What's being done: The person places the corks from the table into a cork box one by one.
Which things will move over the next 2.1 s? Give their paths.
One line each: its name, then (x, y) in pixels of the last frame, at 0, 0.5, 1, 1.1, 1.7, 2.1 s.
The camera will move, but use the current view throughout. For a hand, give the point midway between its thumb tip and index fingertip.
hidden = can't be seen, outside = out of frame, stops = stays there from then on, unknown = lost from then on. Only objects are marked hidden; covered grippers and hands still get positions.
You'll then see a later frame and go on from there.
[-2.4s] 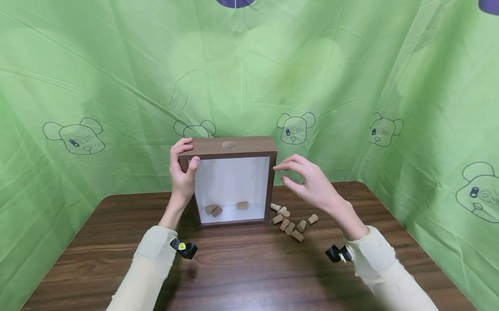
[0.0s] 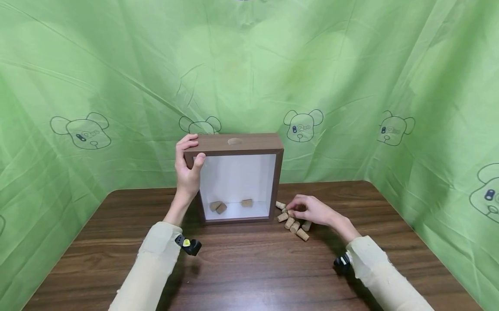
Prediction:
tan cork: (292, 213) (292, 213) (298, 201) (299, 199) (297, 186) (299, 170)
right hand: (288, 213) (291, 210) (296, 202) (296, 199) (301, 185) (305, 169)

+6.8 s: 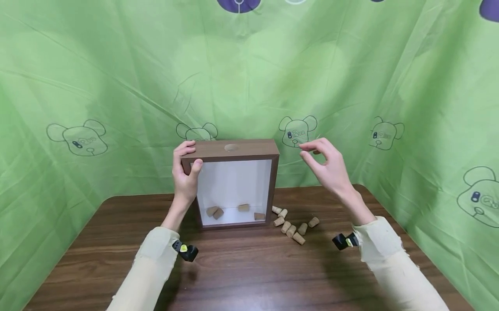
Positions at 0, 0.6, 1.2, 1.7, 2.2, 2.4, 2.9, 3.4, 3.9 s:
tan cork: (313, 222) (313, 222) (313, 222) (314, 221) (313, 222) (313, 221) (310, 217) (308, 207) (308, 186)
right hand: (300, 151) (303, 195) (306, 218) (310, 223) (314, 224) (314, 223) (312, 218) (309, 209) (311, 189)

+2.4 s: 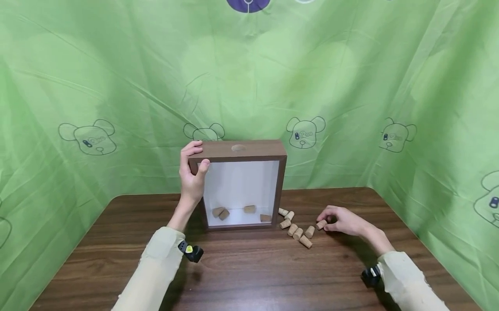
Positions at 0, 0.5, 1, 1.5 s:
tan cork: (321, 224) (318, 220) (316, 210) (317, 188)
right hand: (322, 226) (319, 221) (317, 211) (319, 191)

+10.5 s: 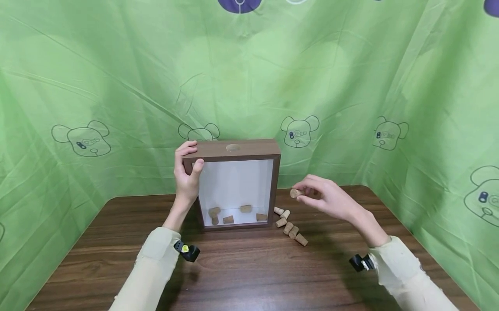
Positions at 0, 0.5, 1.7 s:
tan cork: (295, 193) (286, 173) (238, 139)
right hand: (296, 196) (287, 177) (238, 139)

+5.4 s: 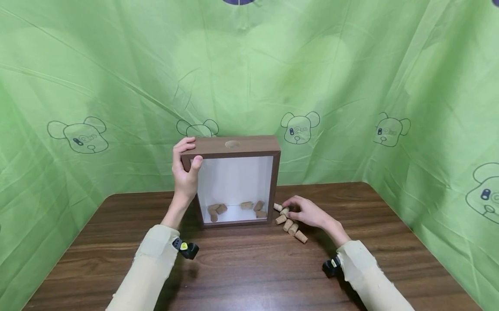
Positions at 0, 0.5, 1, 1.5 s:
pale cork: (285, 212) (285, 213) (286, 214) (291, 203)
right hand: (285, 212) (288, 213) (289, 214) (295, 202)

